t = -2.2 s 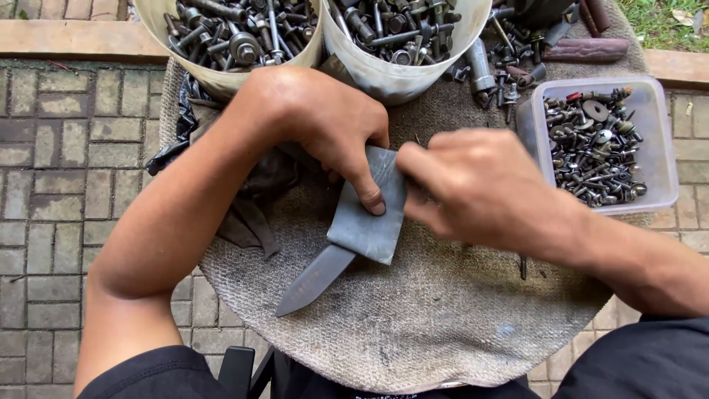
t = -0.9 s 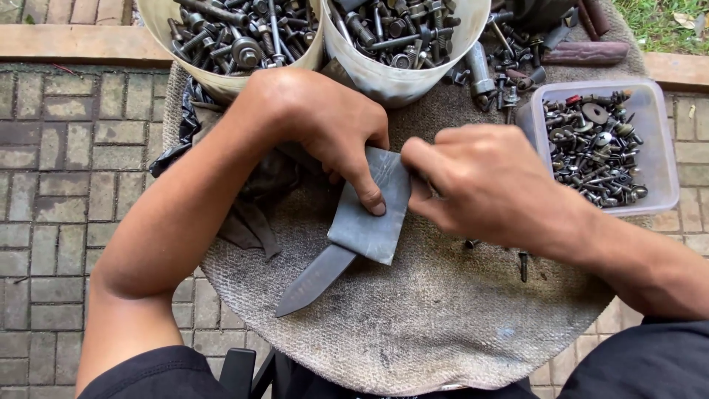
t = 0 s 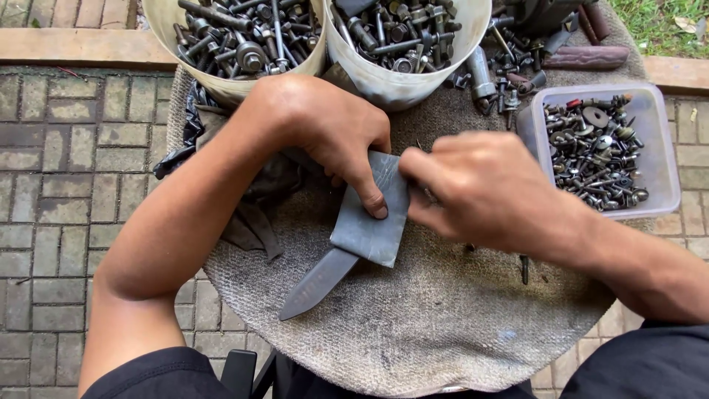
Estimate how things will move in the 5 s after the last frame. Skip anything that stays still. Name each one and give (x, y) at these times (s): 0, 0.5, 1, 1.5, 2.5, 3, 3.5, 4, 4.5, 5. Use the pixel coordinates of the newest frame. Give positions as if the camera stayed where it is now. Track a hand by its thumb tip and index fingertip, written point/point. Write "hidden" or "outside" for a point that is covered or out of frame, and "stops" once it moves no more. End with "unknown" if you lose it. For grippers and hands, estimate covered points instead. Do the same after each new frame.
small dark metal tube: (421, 193) (411, 218) (427, 184) (407, 219) (409, 222) (421, 193) (419, 190) (411, 216) (426, 185) (413, 214)
right hand: (400, 195)/(414, 180) (395, 211)/(408, 195) (404, 190)/(415, 172) (397, 210)/(407, 199) (393, 217)/(405, 198) (404, 193)/(414, 181) (398, 197)/(412, 179) (398, 210)/(409, 194) (404, 190)/(413, 175) (403, 204)/(409, 191)

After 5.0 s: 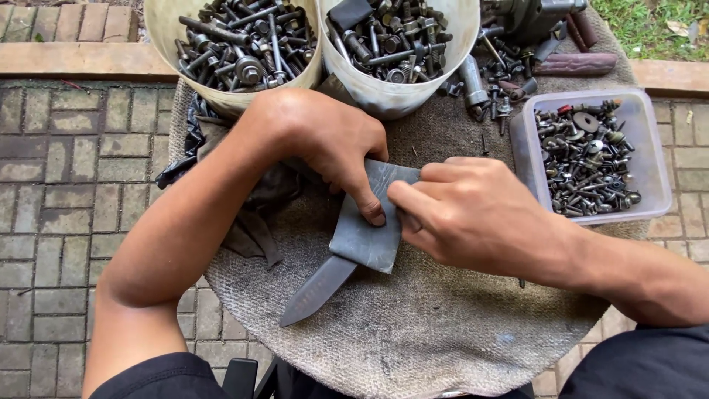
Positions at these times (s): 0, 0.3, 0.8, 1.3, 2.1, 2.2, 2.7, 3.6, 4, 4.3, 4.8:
small dark metal tube: (410, 221) (412, 220) (411, 206) (412, 206) (413, 211) (413, 220) (419, 195) (419, 205) (419, 202) stops
right hand: (400, 211)/(406, 199) (397, 212)/(408, 200) (397, 211)/(405, 191) (401, 207)/(409, 193) (400, 208)/(410, 200) (400, 213)/(410, 204) (401, 198)/(412, 190) (397, 207)/(412, 191) (398, 201)/(415, 189) stops

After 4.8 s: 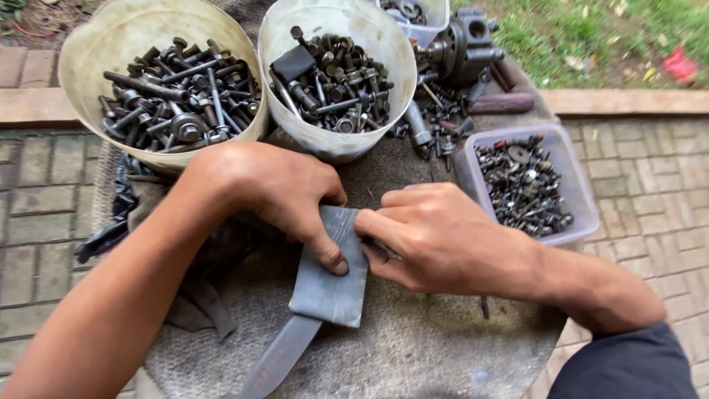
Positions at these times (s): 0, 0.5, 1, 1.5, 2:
small dark metal tube: (377, 246) (377, 250) (382, 244) (426, 204) (465, 198)
left hand: (341, 273)/(313, 239) (332, 277)/(306, 239) (337, 281)/(304, 242) (354, 281)/(318, 238) (373, 265)/(331, 216)
right hand: (358, 245)/(375, 237) (353, 250)/(357, 238) (359, 250)/(363, 240) (390, 203)/(400, 208) (469, 173)/(450, 191)

